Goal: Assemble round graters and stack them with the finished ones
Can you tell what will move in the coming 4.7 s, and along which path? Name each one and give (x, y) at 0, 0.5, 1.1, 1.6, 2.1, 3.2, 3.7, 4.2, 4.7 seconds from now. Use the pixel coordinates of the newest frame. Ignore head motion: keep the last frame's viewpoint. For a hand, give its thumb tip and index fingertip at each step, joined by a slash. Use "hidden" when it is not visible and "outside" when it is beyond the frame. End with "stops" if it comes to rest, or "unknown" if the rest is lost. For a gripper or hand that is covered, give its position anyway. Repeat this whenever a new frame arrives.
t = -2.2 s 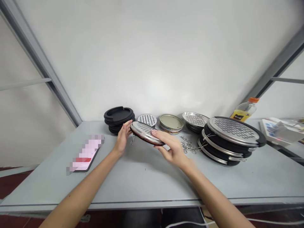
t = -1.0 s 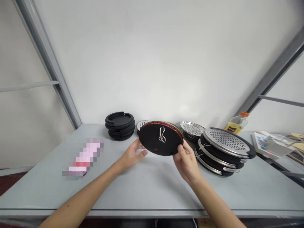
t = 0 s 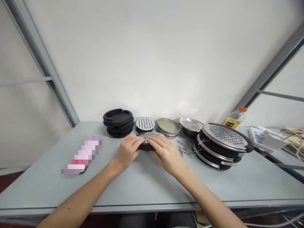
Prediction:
round steel grater with black cover: (150, 141) (152, 141) (152, 144) (167, 132) (259, 109) (229, 131) stops
left hand: (140, 145)/(147, 141) (143, 145)/(147, 140) (143, 146)/(148, 142) (141, 142)/(141, 130) (147, 150)/(150, 140) (148, 152)/(150, 150) (148, 152)/(150, 151) stops
right hand: (155, 148)/(145, 141) (161, 149)/(155, 143) (160, 152)/(153, 146) (175, 136)/(174, 133) (254, 117)/(270, 111) (240, 139)/(236, 130) (233, 145)/(232, 133) stops

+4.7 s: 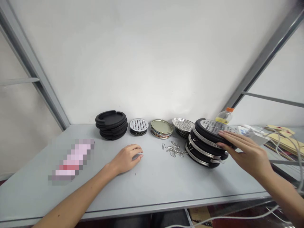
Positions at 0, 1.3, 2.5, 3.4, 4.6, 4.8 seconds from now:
shallow greenish round tin tray: (161, 127) (161, 127) (161, 127) (162, 126) (156, 128) (150, 137)
left hand: (141, 155)/(145, 154) (136, 151)/(136, 143) (136, 153)/(136, 144) (136, 153)/(135, 144) (136, 149)/(136, 135) (138, 148)/(139, 137)
right hand: (220, 142)/(219, 134) (146, 146)/(144, 145) (145, 147)/(143, 144) (159, 135)/(157, 129) (170, 124)/(165, 123) (163, 127)/(159, 128)

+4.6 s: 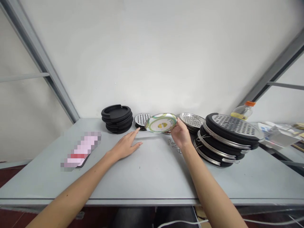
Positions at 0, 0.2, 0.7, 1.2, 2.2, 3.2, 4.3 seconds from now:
shallow greenish round tin tray: (161, 123) (155, 132) (153, 137) (148, 136) (148, 142) stops
left hand: (140, 143)/(140, 129) (142, 142)/(143, 132) (139, 139)/(143, 138) (137, 139)/(142, 137) (140, 150)/(144, 149) (140, 150)/(144, 149) (144, 151)/(145, 144)
right hand: (176, 118)/(171, 118) (169, 121)/(165, 123) (173, 119)/(167, 121) (168, 123)/(166, 119) (159, 131)/(159, 123) (158, 133)/(158, 124) (163, 126)/(162, 123)

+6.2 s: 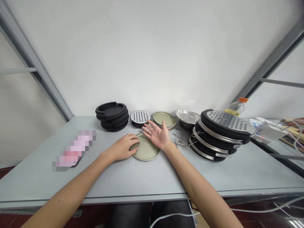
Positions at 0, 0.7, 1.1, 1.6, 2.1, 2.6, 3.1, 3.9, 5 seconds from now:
perforated metal grater disc: (140, 117) (143, 117) (144, 117) (144, 118) (145, 115) (146, 115) (143, 127) (148, 138) (147, 149)
left hand: (137, 148)/(142, 144) (137, 148)/(142, 143) (137, 148)/(142, 143) (138, 149)/(142, 142) (138, 149)/(142, 142) (135, 141)/(137, 131) (126, 130)/(127, 119) (140, 144)/(141, 129) (137, 158)/(139, 138)
right hand: (164, 119)/(148, 120) (165, 118)/(153, 116) (163, 119)/(154, 120) (160, 119)/(153, 120) (161, 119)/(154, 118) (165, 118)/(158, 117) (153, 125)/(153, 122) (153, 128)/(151, 125) (146, 134)/(144, 137)

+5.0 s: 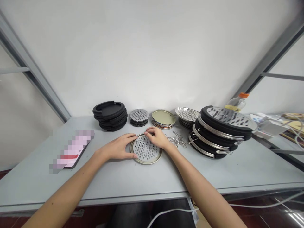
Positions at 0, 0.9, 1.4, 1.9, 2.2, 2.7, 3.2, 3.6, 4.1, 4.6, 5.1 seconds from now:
left hand: (137, 157)/(139, 137) (138, 156)/(141, 139) (138, 157)/(140, 141) (138, 159)/(140, 142) (138, 159)/(138, 142) (141, 153)/(137, 141) (142, 164)/(142, 132) unknown
right hand: (145, 133)/(144, 136) (149, 130)/(149, 137) (148, 131)/(149, 139) (148, 135)/(147, 139) (149, 131)/(147, 134) (149, 134)/(147, 135) (148, 138)/(144, 137) (148, 138)/(144, 139) (147, 139)/(143, 134) (145, 140)/(142, 135) (142, 142)/(141, 135)

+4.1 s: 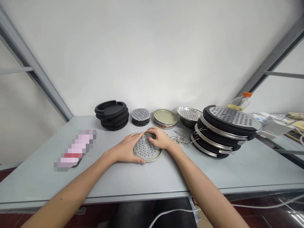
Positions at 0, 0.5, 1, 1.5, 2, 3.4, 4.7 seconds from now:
right hand: (149, 138)/(145, 134) (147, 139)/(144, 134) (144, 141)/(143, 134) (143, 141)/(142, 135) (143, 135)/(143, 138) (147, 130)/(144, 136) (146, 131)/(143, 137)

